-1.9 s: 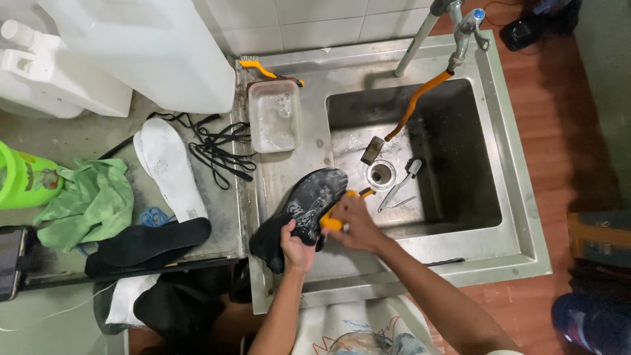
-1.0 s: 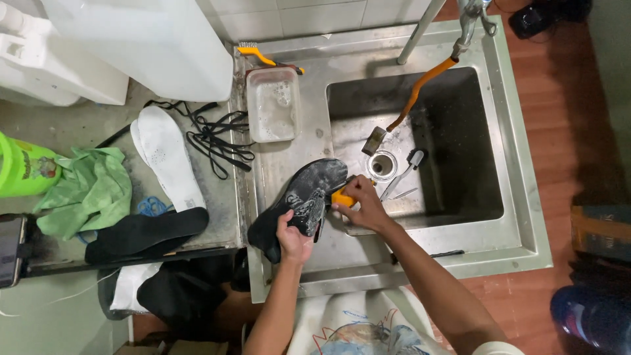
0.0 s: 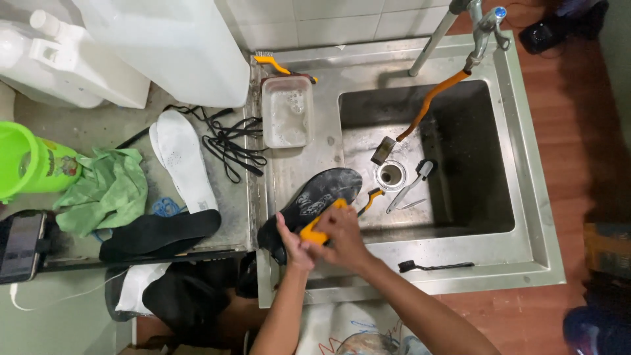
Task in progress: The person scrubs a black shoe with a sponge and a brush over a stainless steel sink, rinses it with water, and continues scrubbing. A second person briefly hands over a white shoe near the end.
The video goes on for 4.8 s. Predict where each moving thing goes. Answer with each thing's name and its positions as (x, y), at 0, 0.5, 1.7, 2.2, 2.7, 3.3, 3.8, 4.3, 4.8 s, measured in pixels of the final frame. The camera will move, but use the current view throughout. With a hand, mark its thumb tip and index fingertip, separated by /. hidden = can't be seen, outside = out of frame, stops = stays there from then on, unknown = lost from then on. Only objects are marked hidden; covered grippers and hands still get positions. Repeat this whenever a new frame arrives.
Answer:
black shoe: (311, 207) (315, 215) (323, 210) (329, 223) (328, 222) (322, 225) (313, 235) (322, 222) (318, 236)
orange block scrub brush: (323, 223) (359, 207) (336, 227) (368, 208) (364, 213) (384, 181) (354, 203) (326, 228) (354, 205)
left hand: (279, 213)/(316, 213) (281, 226)/(312, 216) (301, 229)/(323, 220) (304, 223)/(330, 212) (306, 220)/(332, 214) (327, 233)/(330, 229) (338, 231)/(336, 231) (342, 253)/(342, 251) (349, 235)/(342, 245)
right hand: (306, 243)/(316, 235) (343, 215)/(355, 213) (315, 252)/(325, 239) (351, 215)/(365, 212) (344, 225)/(356, 220) (365, 186)/(373, 185) (330, 217)/(338, 211) (308, 242)/(318, 238) (334, 215)/(341, 213)

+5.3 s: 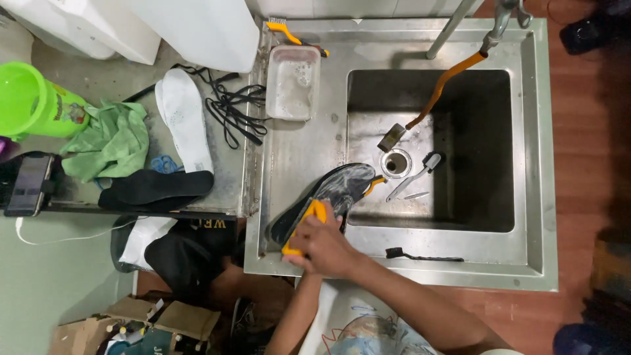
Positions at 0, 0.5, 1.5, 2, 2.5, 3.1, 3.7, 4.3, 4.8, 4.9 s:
black shoe: (320, 200) (312, 207) (319, 206) (309, 206) (320, 197) (317, 191) (313, 194) (313, 194) (327, 195) (325, 198)
orange block scrub brush: (306, 228) (330, 201) (339, 210) (347, 200) (373, 174) (398, 182) (317, 85) (325, 101) (387, 177) (385, 178)
left hand: (340, 215)/(329, 221) (341, 228)/(333, 229) (290, 220)/(321, 234) (273, 231)/(304, 229) (278, 215)/(309, 195) (324, 227)/(296, 202) (321, 231)/(303, 204) (314, 221)/(296, 201) (315, 213)/(298, 189) (311, 212)/(291, 191)
right hand: (288, 245)/(298, 237) (305, 226)/(315, 220) (317, 225)/(330, 221) (326, 215)/(332, 212) (365, 173)/(369, 177) (402, 183)/(401, 185) (304, 110)/(311, 101) (316, 107)/(323, 100) (381, 176)/(388, 178) (377, 179)/(386, 179)

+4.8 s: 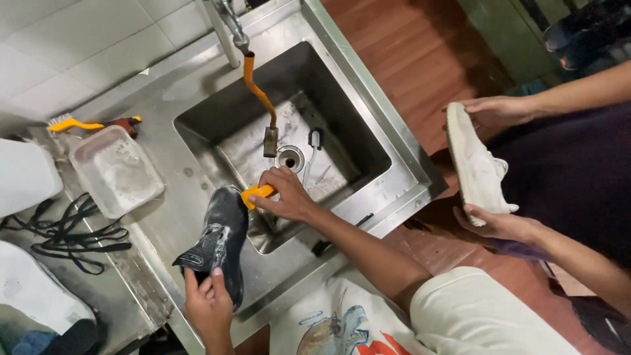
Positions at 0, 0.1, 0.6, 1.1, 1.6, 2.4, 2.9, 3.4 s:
orange block scrub brush: (260, 193) (257, 196) (252, 211) (253, 210) (256, 209) (247, 208) (235, 252) (232, 287)
left hand: (218, 270)/(191, 259) (215, 272)/(186, 265) (214, 272)/(192, 262) (214, 272)/(186, 264) (216, 270)/(189, 265) (211, 273)/(190, 262) (192, 275)/(165, 263) (187, 276)/(171, 263)
right hand: (252, 197)/(263, 192) (250, 204)/(261, 195) (244, 217)/(254, 209) (246, 216)/(256, 208) (252, 215)/(259, 210) (237, 244)/(241, 227) (230, 281)/(232, 267) (228, 318)/(228, 306)

